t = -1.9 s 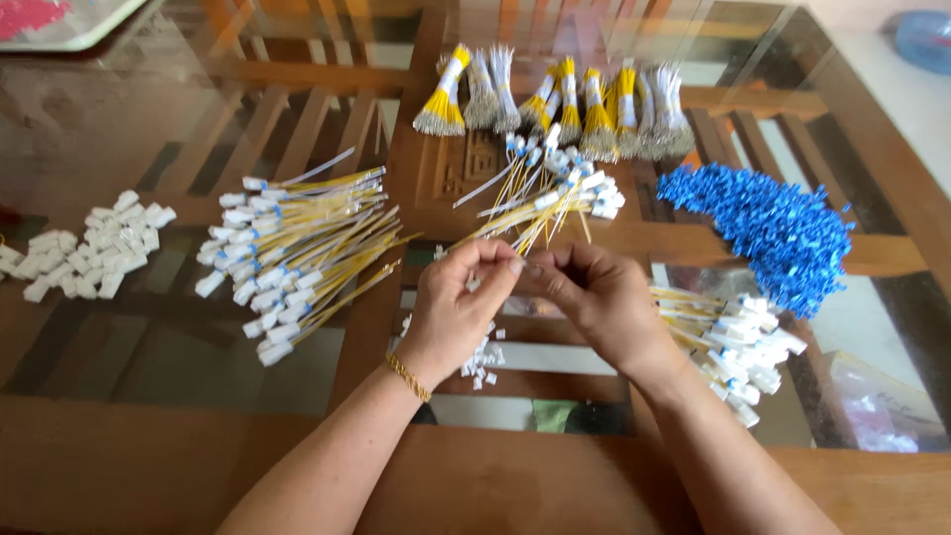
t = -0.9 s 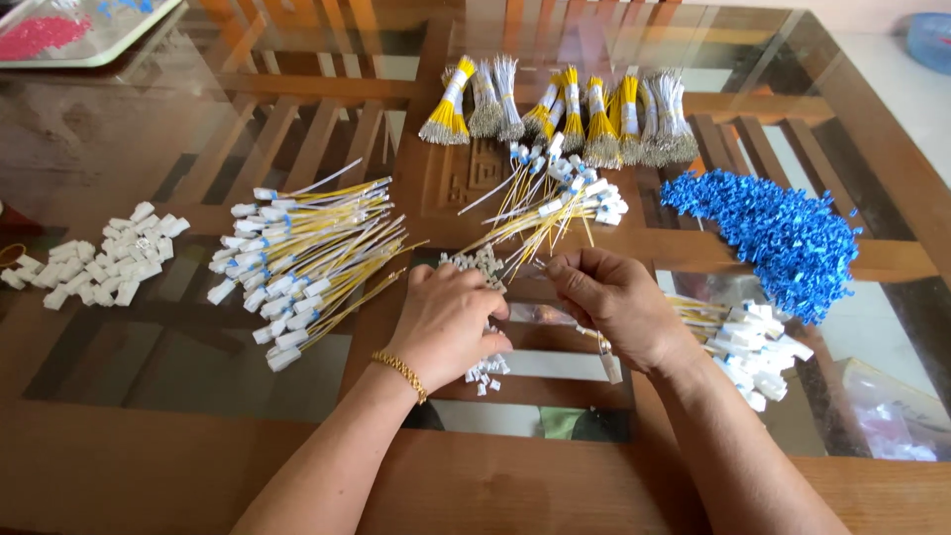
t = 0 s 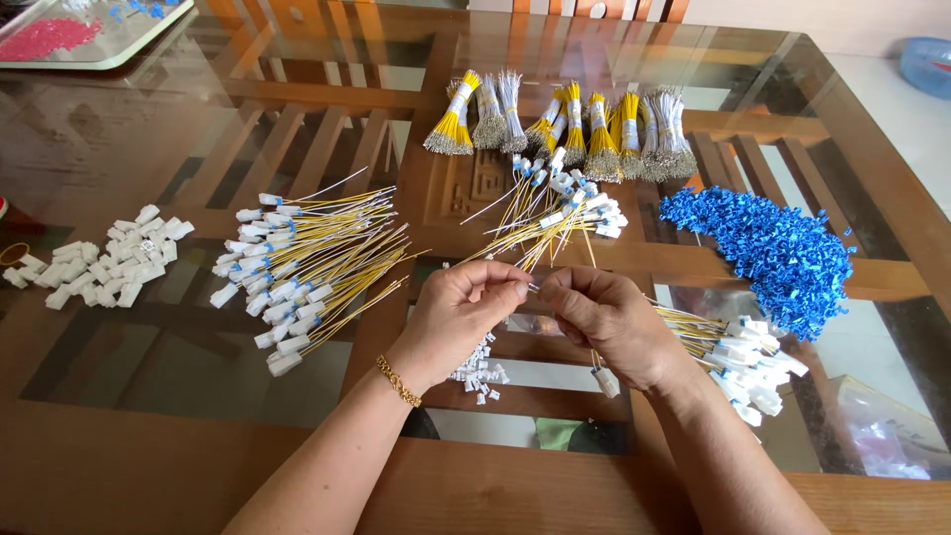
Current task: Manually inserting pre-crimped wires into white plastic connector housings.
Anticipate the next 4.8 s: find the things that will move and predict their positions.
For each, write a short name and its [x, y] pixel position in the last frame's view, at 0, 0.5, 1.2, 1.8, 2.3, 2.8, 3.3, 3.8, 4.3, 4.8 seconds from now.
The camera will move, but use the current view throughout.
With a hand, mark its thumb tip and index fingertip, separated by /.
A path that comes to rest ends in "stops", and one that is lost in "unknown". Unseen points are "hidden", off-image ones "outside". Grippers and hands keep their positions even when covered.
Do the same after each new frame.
yellow and white wire pair with connector: [580, 334] [580, 331] [571, 321] [574, 329] [546, 290] [545, 294] [543, 296] [622, 311] hidden hidden
yellow and white wire pair with connector: hidden hidden hidden hidden hidden hidden hidden hidden [540, 239] [551, 272]
small white connector housing: [528, 285] [524, 282] [525, 286] [529, 289] [531, 288] [535, 293] [532, 295] [579, 296] hidden hidden
left hand: [520, 291]/[525, 284] [520, 287]/[525, 286] [523, 285]/[529, 287] [516, 284]/[527, 270] [517, 291]/[528, 277] [525, 294]/[536, 281] [524, 292]/[533, 284] [542, 263]/[546, 246] [559, 219]/[559, 208] [571, 283]/[578, 254]
right hand: [545, 295]/[545, 308] [541, 299]/[542, 306] [536, 300]/[536, 305] [546, 298]/[543, 310] [555, 306]/[554, 309] [548, 309]/[551, 308] [541, 302]/[541, 312] [598, 304]/[595, 296] [648, 301]/[641, 289] [573, 274]/[577, 268]

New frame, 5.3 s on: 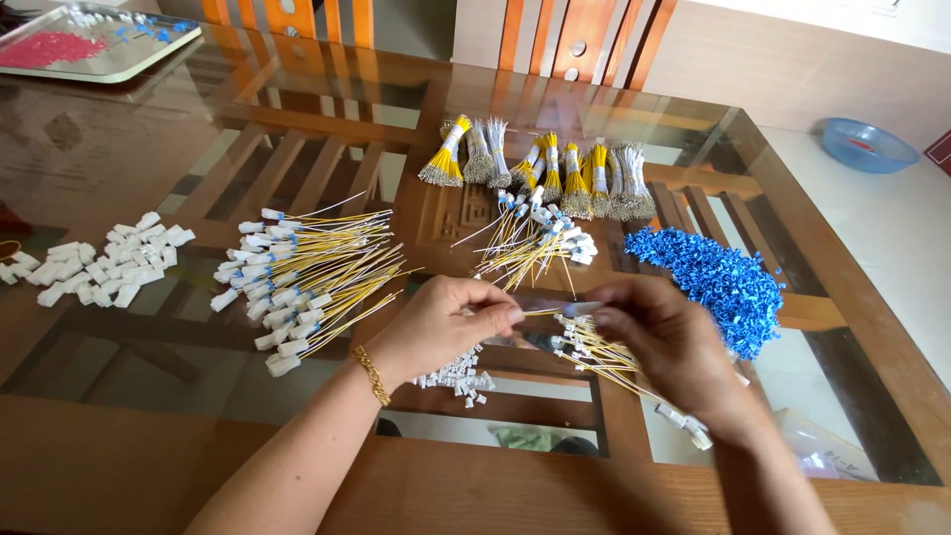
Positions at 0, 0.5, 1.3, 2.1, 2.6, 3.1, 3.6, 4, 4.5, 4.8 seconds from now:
yellow and white wire pair with connector: [547, 311] [525, 304] [521, 304] [515, 299] [565, 321] [569, 320] [541, 308] stops
small white connector housing: hidden hidden hidden hidden hidden [519, 291] [527, 303] stops
left hand: [515, 317]/[519, 317] [515, 304]/[519, 305] [509, 303]/[511, 303] [505, 300]/[508, 296] [502, 326]/[500, 314] [521, 297]/[515, 300] [517, 298]/[526, 305] [517, 297]/[522, 308] [517, 299]/[523, 311] [524, 301]/[529, 311]
right hand: [599, 322]/[598, 301] [528, 311]/[528, 301] [527, 313]/[525, 309] [520, 304]/[519, 314] [557, 303]/[556, 310] [557, 303]/[554, 314] [545, 315]/[540, 319] [544, 324]/[545, 322] stops

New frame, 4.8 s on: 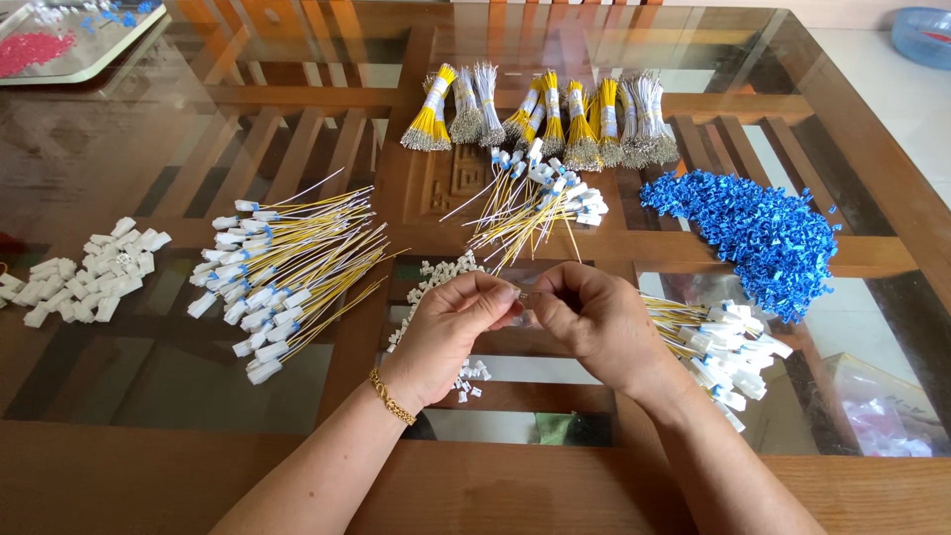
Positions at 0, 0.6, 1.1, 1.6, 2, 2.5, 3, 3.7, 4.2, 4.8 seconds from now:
yellow and white wire pair with connector: [526, 297] [524, 298] [526, 300] [529, 299] [612, 317] hidden hidden hidden hidden hidden
yellow and white wire pair with connector: hidden hidden hidden hidden hidden hidden hidden [600, 261] [576, 294] [544, 280]
loose pile of wires with connectors: [535, 199] [535, 199] [535, 199] [535, 199] [535, 199] [549, 194] [538, 191] [503, 193] stops
left hand: [507, 287]/[516, 296] [510, 291]/[519, 300] [509, 292]/[520, 303] [513, 297]/[521, 306] [480, 175]/[486, 179] [560, 226]/[537, 154] [550, 177]/[529, 195] [610, 290]/[609, 259] [566, 307]/[574, 309] [493, 285]/[503, 287]
right hand: [541, 308]/[536, 312] [525, 310]/[524, 314] [526, 305]/[529, 316] [536, 313]/[534, 319] [601, 298]/[603, 295] [592, 305]/[596, 298] [607, 298]/[609, 291] [603, 267]/[610, 246] [597, 286]/[601, 269] [634, 270]/[653, 240]

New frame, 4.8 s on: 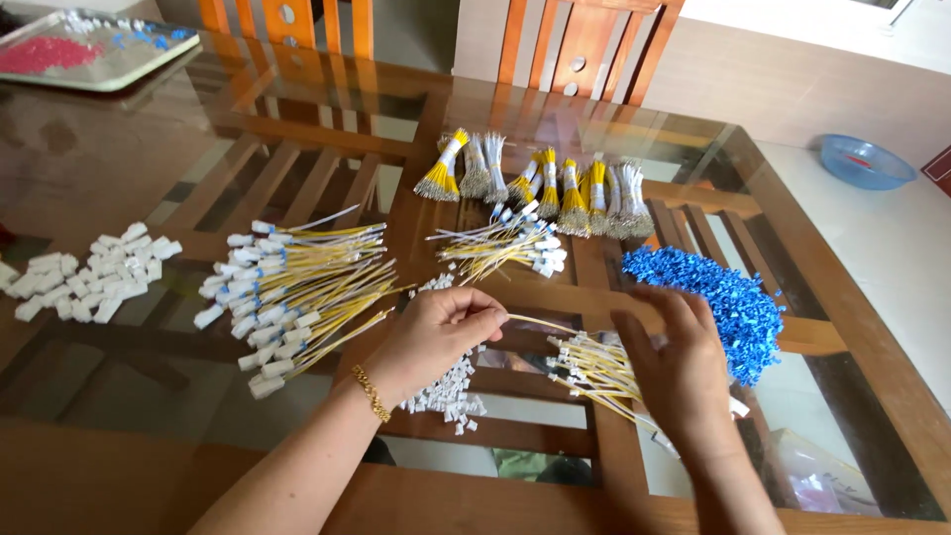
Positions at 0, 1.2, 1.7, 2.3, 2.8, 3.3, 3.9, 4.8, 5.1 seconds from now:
yellow and white wire pair with connector: [544, 322] [510, 315] [520, 330] [567, 367] [579, 383] [569, 371] [539, 334] stops
small white connector housing: hidden hidden hidden hidden [512, 317] [519, 324] [523, 327] [523, 332] [526, 335]
left hand: [498, 322]/[506, 326] [493, 315]/[496, 312] [482, 350]/[482, 334] [498, 322]/[495, 322] [515, 324]/[514, 315] [517, 329]/[521, 319] [518, 330]/[519, 324] [520, 334]/[525, 326] [522, 337]/[528, 330]
right hand: [621, 321]/[638, 297] [504, 326]/[507, 320] [522, 337]/[519, 339] [548, 337]/[542, 344] [545, 338]/[543, 346] [542, 335]/[542, 345] [539, 342]/[538, 345] stops

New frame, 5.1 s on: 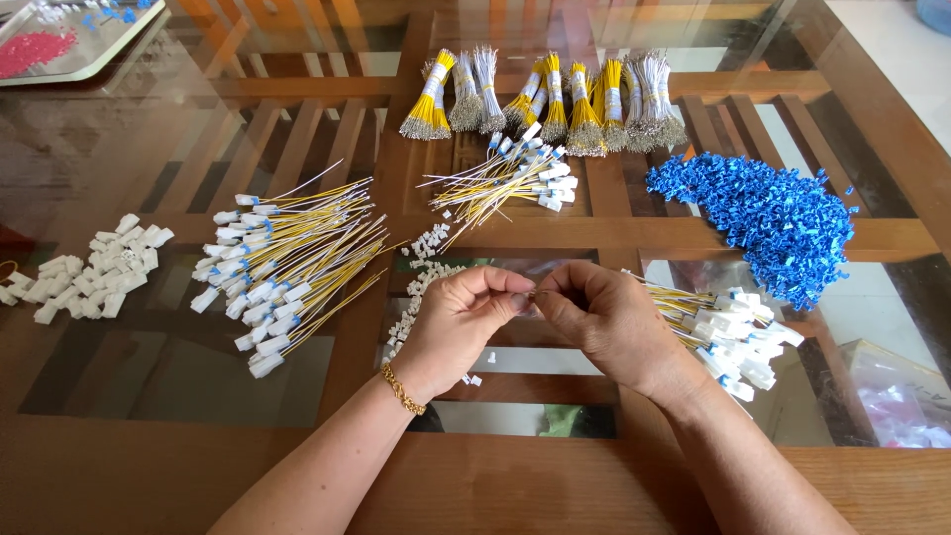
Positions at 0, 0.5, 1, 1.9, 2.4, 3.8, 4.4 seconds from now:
yellow and white wire pair with connector: [538, 296] [588, 294] hidden hidden hidden hidden hidden
yellow and white wire pair with connector: hidden hidden hidden [520, 206] [540, 287] stops
left hand: [525, 296]/[531, 287] [518, 297]/[525, 264] [480, 263]/[488, 239] [485, 251]/[470, 199] [516, 298]/[524, 303] [511, 283]/[520, 276] [515, 285]/[523, 282]
right hand: [541, 306]/[543, 308] [576, 292]/[577, 286] [552, 164]/[539, 158] [568, 199]/[565, 167] [591, 284]/[593, 253] [547, 288]/[548, 298] [551, 289]/[550, 306]

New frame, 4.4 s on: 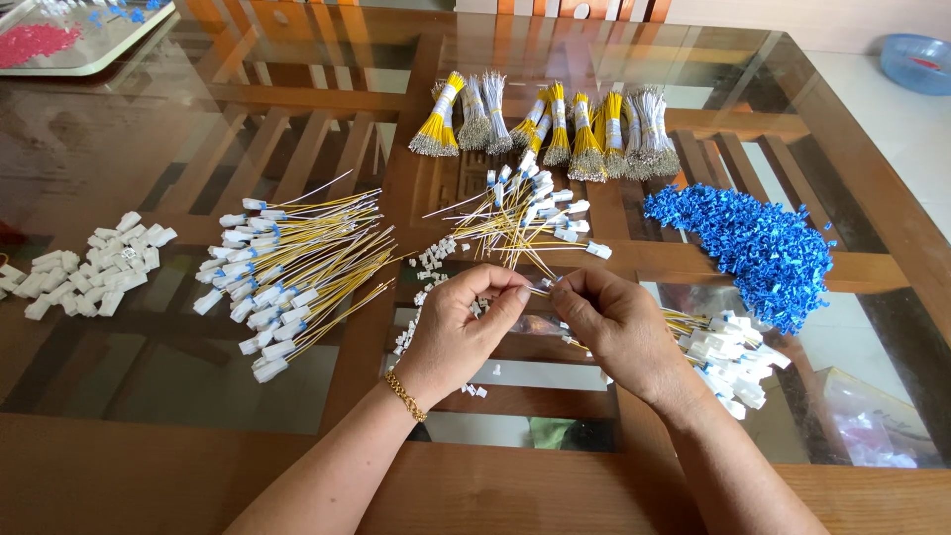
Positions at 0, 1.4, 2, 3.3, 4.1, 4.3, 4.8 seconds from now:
yellow and white wire pair with connector: [541, 293] [564, 296] [581, 347] [544, 308] [613, 310] hidden hidden
yellow and white wire pair with connector: [559, 247] [559, 247] [559, 247] [559, 247] [559, 247] [566, 248] [545, 268]
small white connector housing: hidden hidden [519, 286] [537, 306] hidden hidden hidden
left hand: [523, 292]/[531, 289] [509, 384]/[514, 366] [513, 294]/[522, 284] [526, 307]/[536, 300] [506, 278]/[520, 256] [497, 270]/[509, 249] [530, 280]/[523, 234]
right hand: [556, 298]/[554, 314] [561, 302]/[562, 304] [550, 306]/[548, 314] [550, 317]/[549, 326] [608, 313]/[607, 310] [618, 259]/[616, 250] [578, 264]/[573, 262]

